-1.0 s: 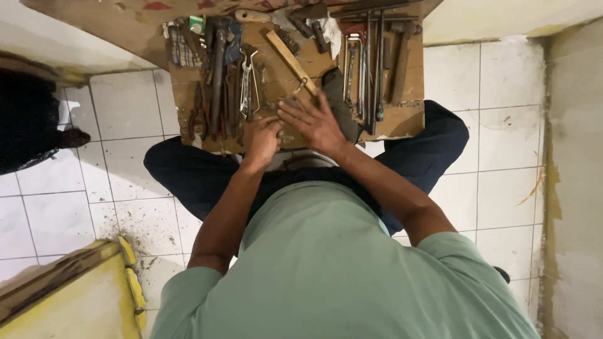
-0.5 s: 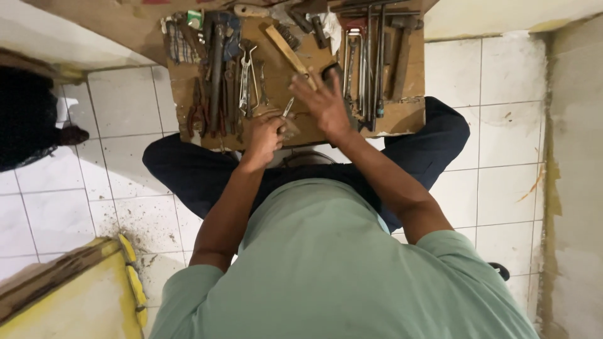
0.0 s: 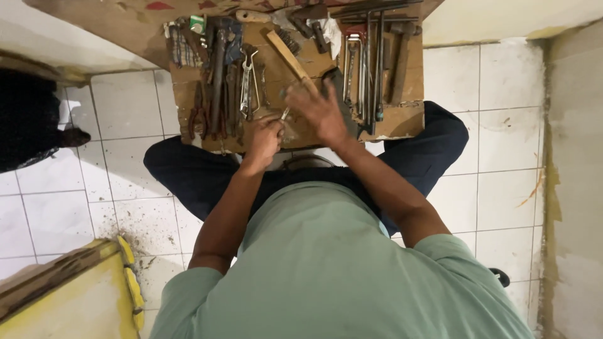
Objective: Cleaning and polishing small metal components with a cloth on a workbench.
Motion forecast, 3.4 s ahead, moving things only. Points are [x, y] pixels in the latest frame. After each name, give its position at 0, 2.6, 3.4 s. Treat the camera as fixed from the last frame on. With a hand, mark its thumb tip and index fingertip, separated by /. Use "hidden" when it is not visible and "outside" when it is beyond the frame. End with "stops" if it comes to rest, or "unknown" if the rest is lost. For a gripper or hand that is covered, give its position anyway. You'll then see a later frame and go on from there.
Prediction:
right hand: [295, 115]/[286, 94] [294, 117]/[282, 100] [313, 93]/[294, 78]

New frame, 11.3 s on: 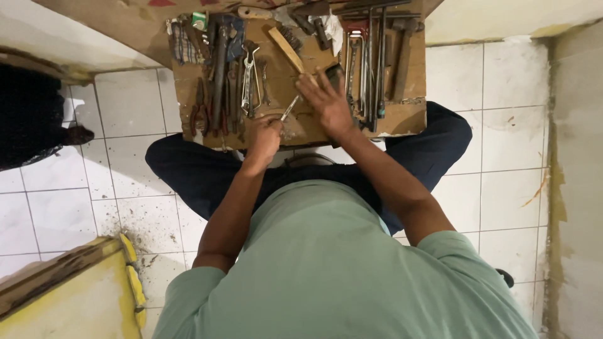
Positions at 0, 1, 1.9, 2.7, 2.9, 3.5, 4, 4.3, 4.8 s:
right hand: [307, 101]/[292, 83] [295, 116]/[278, 102] [304, 111]/[285, 93] [300, 108]/[288, 88] [299, 114]/[282, 100] [293, 135]/[277, 107] [305, 106]/[289, 92] [303, 110]/[289, 91] [294, 120]/[282, 97]

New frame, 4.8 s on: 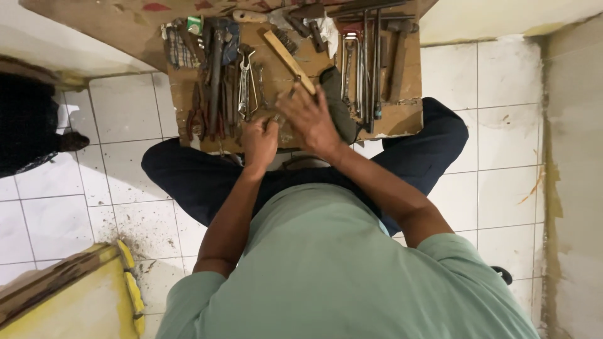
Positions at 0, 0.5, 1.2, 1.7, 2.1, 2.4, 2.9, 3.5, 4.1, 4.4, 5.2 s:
left hand: [274, 121]/[279, 126] [273, 119]/[275, 134] [273, 122]/[280, 132] [271, 124]/[274, 139] [269, 123]/[274, 136] [271, 123]/[271, 141] [274, 123]/[274, 141] [272, 120]/[274, 127] [273, 121]/[278, 128] [275, 122]/[278, 130] [274, 119]/[278, 133]
right hand: [292, 121]/[279, 98] [297, 114]/[281, 97] [291, 117]/[281, 100] [287, 125]/[274, 107] [285, 121]/[276, 108] [285, 123]/[275, 111] [289, 114]/[282, 98] [290, 123]/[277, 106] [288, 121]/[278, 103] stops

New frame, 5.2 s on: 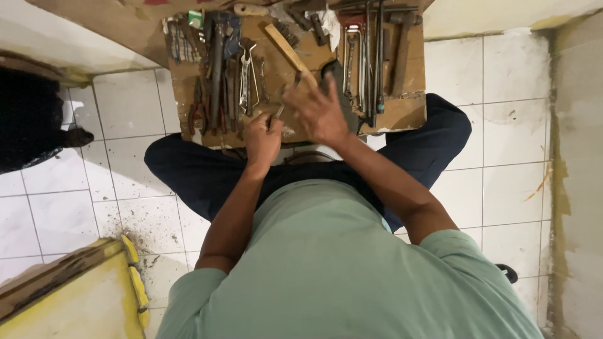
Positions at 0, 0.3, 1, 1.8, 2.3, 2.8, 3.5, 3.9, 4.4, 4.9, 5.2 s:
slim metal wrench: [281, 108] [279, 106] [281, 106] [280, 105] [282, 103] [288, 99] [281, 85] [296, 94] [289, 89] [288, 98] [289, 98]
small brown sandpaper piece: hidden hidden hidden hidden hidden hidden [310, 82] [297, 75] hidden hidden hidden
left hand: [274, 115]/[279, 129] [272, 116]/[276, 130] [269, 117]/[276, 128] [272, 116]/[276, 126] [270, 111]/[275, 116] [279, 108]/[280, 102] [273, 102]/[273, 100] [290, 112]/[295, 116] [281, 111]/[287, 107] [284, 118]/[290, 117] [283, 117]/[289, 120]
right hand: [291, 112]/[280, 97] [289, 121]/[276, 107] [291, 112]/[280, 96] [291, 114]/[279, 98] [298, 93]/[285, 82] [290, 105]/[276, 92] [312, 98]/[308, 81] [309, 76]/[305, 74] [298, 101]/[284, 87] [298, 98]/[285, 80] [304, 96]/[285, 80]

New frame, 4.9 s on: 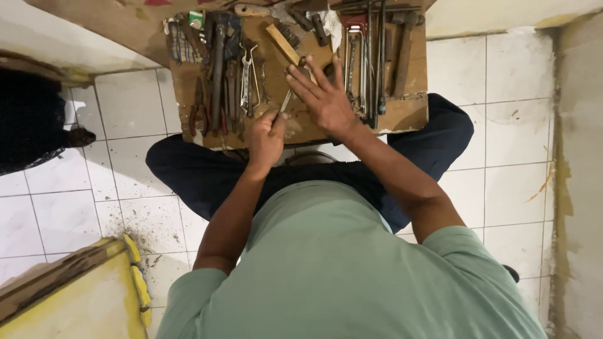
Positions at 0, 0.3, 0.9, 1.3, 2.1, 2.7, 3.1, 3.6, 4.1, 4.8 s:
small brown sandpaper piece: hidden hidden hidden hidden hidden [284, 77] [282, 84] [270, 100] [277, 91] [290, 82]
left hand: [284, 118]/[289, 117] [282, 117]/[289, 120] [276, 120]/[286, 127] [276, 118]/[285, 123] [274, 112]/[285, 115] [275, 117]/[284, 121] [271, 119]/[281, 120] [270, 119]/[277, 130] [272, 119]/[277, 130] [274, 123]/[284, 127]
right hand: [298, 98]/[284, 80] [303, 95]/[285, 80] [302, 102]/[281, 88] [300, 103]/[283, 89] [298, 113]/[281, 94] [301, 99]/[284, 85] [301, 108]/[279, 92] [298, 116]/[274, 102] [296, 112]/[274, 95] [298, 99]/[287, 88]

